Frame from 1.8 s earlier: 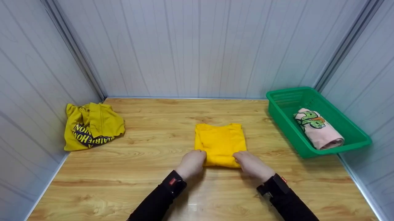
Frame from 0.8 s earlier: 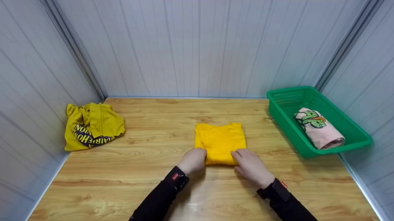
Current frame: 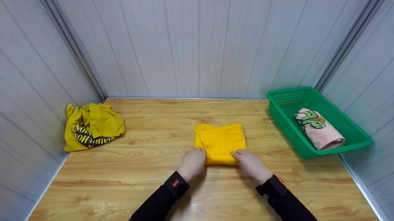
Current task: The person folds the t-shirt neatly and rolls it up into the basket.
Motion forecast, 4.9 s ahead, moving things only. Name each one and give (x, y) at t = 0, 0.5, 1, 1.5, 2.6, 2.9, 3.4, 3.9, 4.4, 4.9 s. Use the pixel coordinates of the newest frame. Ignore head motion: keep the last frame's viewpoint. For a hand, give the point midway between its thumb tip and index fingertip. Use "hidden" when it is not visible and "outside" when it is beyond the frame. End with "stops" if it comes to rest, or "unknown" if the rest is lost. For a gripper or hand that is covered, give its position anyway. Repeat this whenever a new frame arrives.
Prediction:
right hand: (232, 156) (232, 156) (232, 157) (232, 161) (233, 164) (233, 162) stops

